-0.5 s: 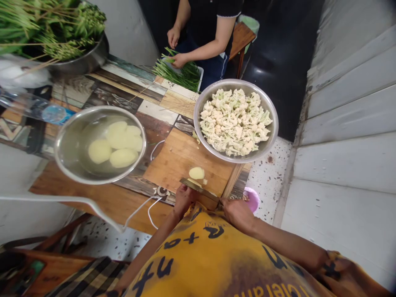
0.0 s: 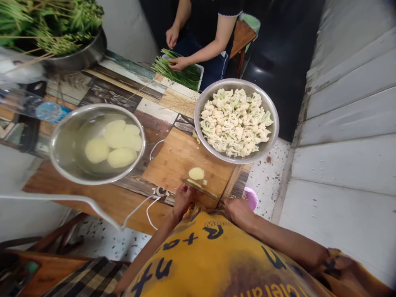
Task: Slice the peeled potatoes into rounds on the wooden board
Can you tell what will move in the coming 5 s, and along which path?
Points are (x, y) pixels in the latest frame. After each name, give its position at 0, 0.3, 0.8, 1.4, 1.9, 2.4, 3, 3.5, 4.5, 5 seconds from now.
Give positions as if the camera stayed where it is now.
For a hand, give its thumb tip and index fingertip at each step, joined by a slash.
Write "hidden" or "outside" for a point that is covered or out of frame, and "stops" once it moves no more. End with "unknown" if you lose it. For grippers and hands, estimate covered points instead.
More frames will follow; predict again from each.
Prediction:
cleaver with dark blade: (203, 192) (200, 189) (202, 191) (206, 192) (206, 186) (207, 189) (200, 186) (207, 186) (202, 183) (199, 182)
right hand: (226, 207)/(225, 207) (221, 202)/(219, 202) (223, 203)/(224, 206) (224, 203)/(226, 206) (218, 195)/(219, 198) (227, 200)/(231, 204) (215, 196)/(218, 199) (226, 199)/(229, 204) (221, 195)/(225, 199) (213, 192)/(217, 195)

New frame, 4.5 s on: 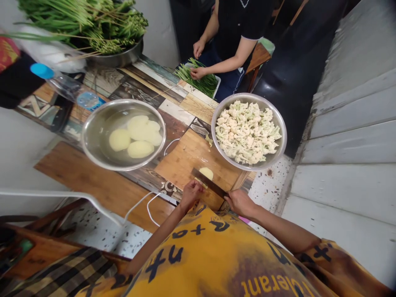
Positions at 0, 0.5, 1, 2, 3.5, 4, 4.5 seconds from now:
cleaver with dark blade: (210, 184) (206, 182) (203, 179) (214, 184) (198, 172) (196, 169) (193, 178)
right hand: (227, 197)/(230, 202) (219, 194)/(221, 198) (216, 192)/(219, 196) (229, 196)/(232, 201) (211, 187)/(213, 189) (210, 183)/(213, 184) (208, 191)/(210, 193)

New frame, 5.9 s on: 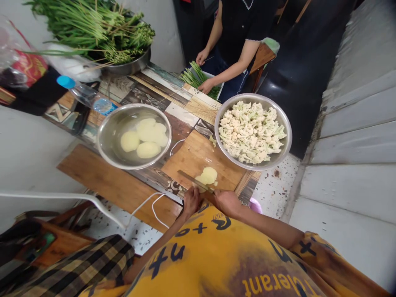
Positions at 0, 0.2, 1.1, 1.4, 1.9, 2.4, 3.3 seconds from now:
cleaver with dark blade: (197, 183) (210, 170) (223, 170) (223, 171) (219, 172) (211, 190) (208, 195)
peeled potato: hidden (200, 183) (200, 173) (197, 183) (196, 181) (200, 186) (204, 188)
right hand: (216, 196)/(217, 197) (223, 186)/(224, 189) (232, 186)/(232, 189) (233, 187)/(232, 188) (230, 188)/(230, 190) (225, 198)/(225, 200) (230, 209)/(227, 207)

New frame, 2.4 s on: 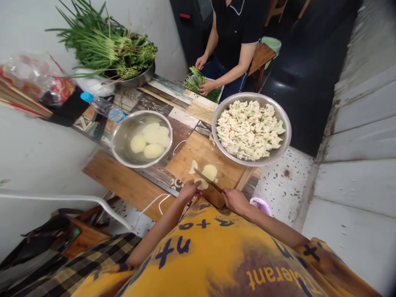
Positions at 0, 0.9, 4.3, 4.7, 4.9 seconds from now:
cleaver with dark blade: (210, 186) (208, 191) (206, 184) (216, 168) (222, 170)
peeled potato: (200, 183) (204, 184) hidden (192, 174) (198, 171)
left hand: (201, 181)/(203, 184) (202, 187)/(205, 191) (201, 184)/(203, 189) (195, 174)/(196, 173) (202, 170)/(200, 165)
right hand: (224, 194)/(224, 196) (229, 204)/(227, 203) (222, 195)/(223, 196) (229, 184)/(229, 186) (233, 185)/(234, 187)

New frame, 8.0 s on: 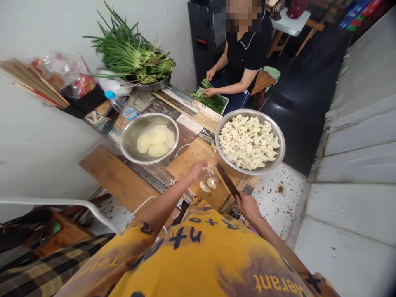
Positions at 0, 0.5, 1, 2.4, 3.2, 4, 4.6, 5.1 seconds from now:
cleaver with dark blade: (227, 180) (225, 181) (227, 183) (228, 185) (227, 186) (205, 200) (288, 254) (295, 269)
potato scraps: (206, 179) (210, 187) (215, 187) (215, 176) hidden (221, 180) (236, 209) (262, 231)
right hand: (237, 195)/(238, 199) (236, 198)/(236, 201) (237, 201)/(236, 203) (239, 201)/(238, 203) (241, 207)/(242, 196) (224, 205)/(219, 200) (293, 286)/(292, 279) outside/(294, 295)

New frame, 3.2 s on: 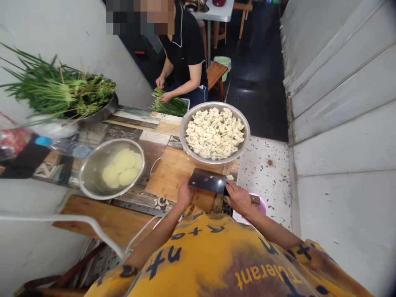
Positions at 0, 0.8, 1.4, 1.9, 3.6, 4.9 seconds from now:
cleaver with dark blade: (209, 181) (190, 204) (285, 218) (295, 228) (208, 184) (201, 179)
potato scraps: hidden (203, 179) (228, 199) (258, 208) hidden hidden
peeled potato: (111, 176) (111, 176) (111, 176) (111, 176) (115, 167) (191, 184)
left hand: (192, 186)/(193, 181) (206, 182)/(201, 182) (235, 183)/(233, 190) unknown
right hand: (228, 195)/(226, 185) (210, 201)/(205, 198) (296, 244)/(295, 238) (302, 255)/(301, 251) (223, 189)/(224, 192) (214, 187)/(214, 185)

